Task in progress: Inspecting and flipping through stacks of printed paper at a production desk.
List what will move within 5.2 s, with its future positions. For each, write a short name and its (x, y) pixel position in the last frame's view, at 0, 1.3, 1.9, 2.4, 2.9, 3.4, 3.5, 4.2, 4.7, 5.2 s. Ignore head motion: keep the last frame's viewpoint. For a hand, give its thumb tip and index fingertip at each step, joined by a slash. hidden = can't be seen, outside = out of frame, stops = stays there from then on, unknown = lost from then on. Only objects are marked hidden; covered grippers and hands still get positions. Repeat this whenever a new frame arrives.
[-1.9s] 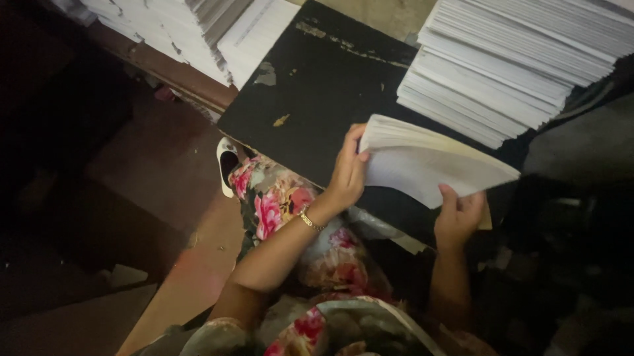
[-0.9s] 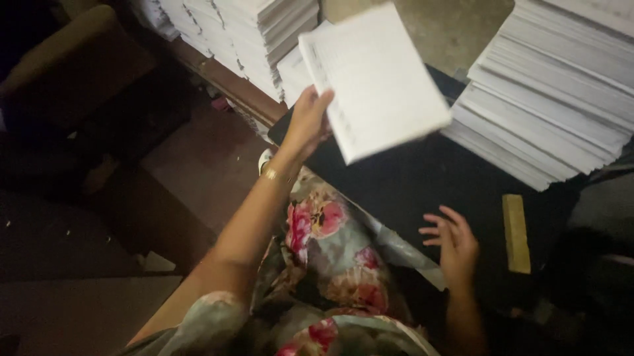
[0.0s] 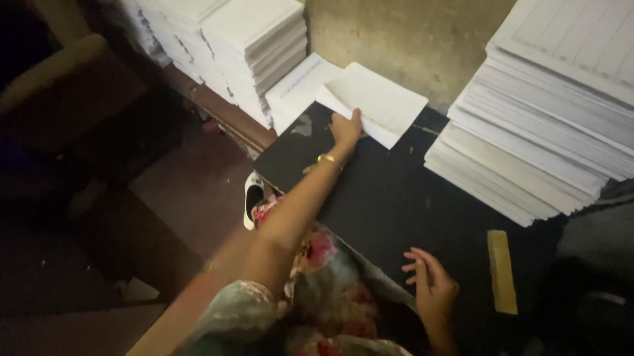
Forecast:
thick bundle of folded printed sheets: (374, 103) (356, 107) stops
folded booklet of ruled sheets: (573, 42) (610, 51) (368, 278) (380, 243) (348, 229) (345, 229) (345, 231) (340, 228) (334, 223) (344, 217)
folded section of ruled sheets: hidden hidden (560, 93) (560, 93) (560, 93) (582, 62) (573, 71) (373, 269) (378, 254) (378, 254)
flat yellow wooden stick: (502, 271) (502, 271) (502, 271) (502, 271) (502, 271) (502, 271) (502, 271) (502, 271) (503, 263) (538, 330)
left hand: (357, 109)/(344, 116) (373, 270)/(378, 283) (338, 265)/(349, 251) (340, 253)/(325, 228) (325, 252)/(327, 243) (325, 263)/(321, 243) (324, 263)/(321, 245) (334, 268)/(324, 254) (330, 271)/(323, 256) (334, 262)/(327, 250)
right hand: (421, 260)/(413, 250) (558, 104)/(580, 73) (385, 288)/(372, 280) (414, 257)/(410, 246) (424, 266)/(427, 249) (501, 77)/(536, 46) (529, 81)/(533, 72) (412, 283)/(404, 288) (499, 283)/(527, 271) outside

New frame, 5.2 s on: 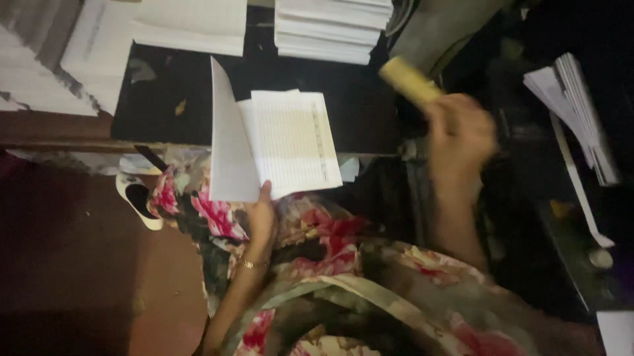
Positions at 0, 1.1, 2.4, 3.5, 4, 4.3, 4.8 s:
folded booklet of ruled sheets: (248, 143) (239, 150) (259, 146) (260, 150) (248, 154) (239, 154) (258, 146)
folded section of ruled sheets: hidden hidden hidden outside (327, 123) (294, 136) (299, 127)
left hand: (265, 180)/(253, 179) (268, 180)/(256, 179) (266, 171)/(254, 171) (260, 188)/(253, 178) (262, 181)/(257, 178) (259, 179)/(254, 182) (253, 177)/(259, 182)
right hand: (424, 106)/(437, 100) (345, 149)/(334, 150) (316, 164)/(312, 140) outside (377, 107)/(367, 101) (328, 138)/(330, 119) (323, 125)/(321, 106)

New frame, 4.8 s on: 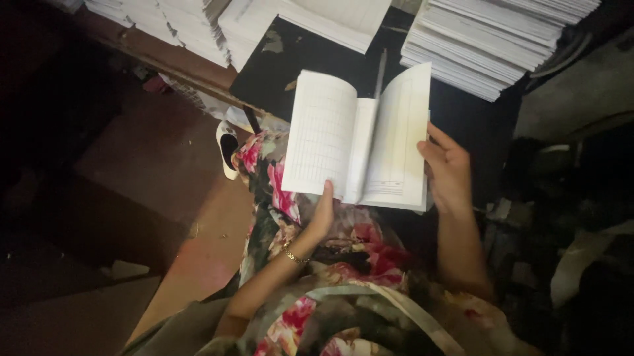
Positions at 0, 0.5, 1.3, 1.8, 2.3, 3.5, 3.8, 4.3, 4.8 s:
folded booklet of ruled sheets: (347, 141) (368, 145) (390, 156) (389, 154) (402, 136) (429, 124) (420, 116) (427, 122) (426, 123)
left hand: (330, 168)/(333, 175) (332, 192)/(339, 183) (367, 207)/(359, 168) (354, 187)/(348, 168) (361, 173)/(352, 145) (394, 135)/(385, 127) (389, 138)/(380, 132) (396, 139)/(386, 132) (396, 141)/(384, 134)
right hand: (420, 145)/(426, 126) (448, 161)/(447, 148) (438, 159)/(430, 153) (416, 170)/(426, 152) (422, 165)/(446, 144) (434, 144)/(450, 134) (428, 138)/(438, 133) (431, 141)/(448, 127) (430, 142)/(446, 129)

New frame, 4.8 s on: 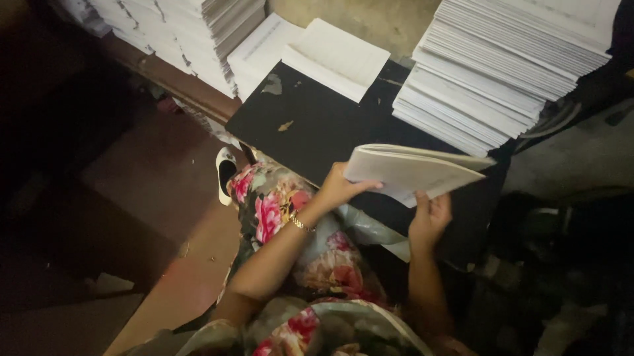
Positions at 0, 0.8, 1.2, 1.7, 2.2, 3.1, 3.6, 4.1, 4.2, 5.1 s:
folded booklet of ruled sheets: (414, 172) (388, 173) (372, 166) (375, 169) (374, 167) (370, 169) stops
left hand: (383, 188)/(372, 179) (361, 178)/(346, 152) (362, 228)/(367, 194) (349, 202)/(348, 193) (336, 199)/(348, 181) (355, 237)/(360, 195) (354, 213)/(357, 207) (351, 212)/(356, 184) (341, 203)/(350, 182) (356, 241)/(354, 185)
right hand: (418, 190)/(435, 179) (406, 193)/(416, 172) (388, 184)/(400, 163) (421, 179)/(405, 166) (390, 189)/(410, 162) (397, 190)/(413, 165) (402, 189)/(413, 167) (393, 192)/(411, 163) stops

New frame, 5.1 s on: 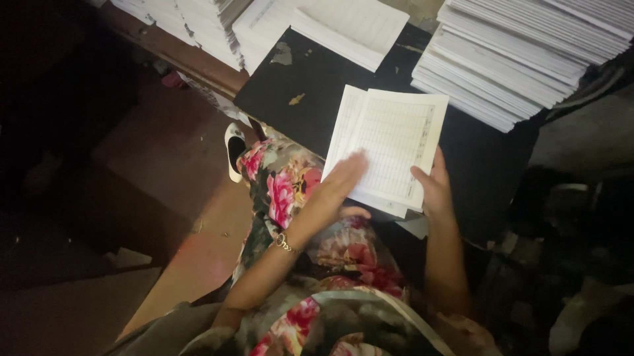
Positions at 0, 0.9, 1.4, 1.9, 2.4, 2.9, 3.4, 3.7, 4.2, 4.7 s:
left hand: (370, 222)/(368, 164) (356, 181)/(361, 175) (356, 176)/(351, 166) (355, 172)/(354, 168) (336, 177)/(343, 166) (369, 232)/(359, 152) (366, 209)/(369, 184) (363, 189)/(362, 185) (344, 185)/(358, 161) (376, 216)/(365, 163)
right hand: (411, 166)/(432, 140) (445, 158)/(437, 141) (444, 158)/(434, 141) (432, 160)/(434, 142) (452, 174)/(471, 143) (430, 173)/(449, 146) (418, 167)/(433, 143) (444, 162)/(431, 140) (416, 179)/(439, 149) (467, 181)/(491, 148)

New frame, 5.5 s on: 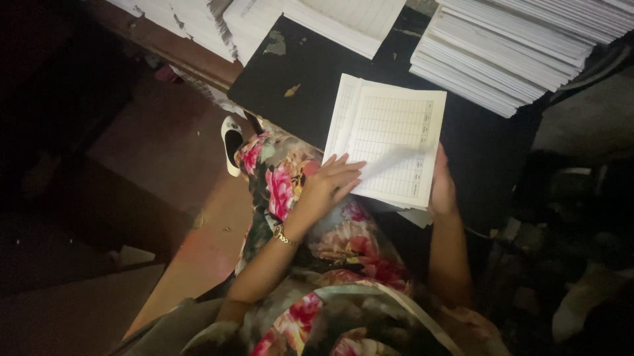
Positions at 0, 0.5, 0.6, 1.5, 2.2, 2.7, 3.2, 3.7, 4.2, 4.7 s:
left hand: (362, 184)/(364, 177) (363, 187)/(363, 183) (364, 188)/(371, 167) (375, 212)/(357, 152) (362, 182)/(365, 176) (365, 182)/(361, 172) (366, 182)/(355, 164) (359, 182)/(368, 160) (339, 187)/(358, 156) (366, 212)/(360, 162)
right hand: (441, 159)/(432, 136) (415, 169)/(436, 139) (409, 170)/(434, 135) (414, 168)/(437, 137) (452, 155)/(430, 130) (452, 154)/(434, 130) (453, 156)/(435, 132) (413, 167)/(439, 134) (493, 181)/(508, 141) (405, 172)/(429, 136)

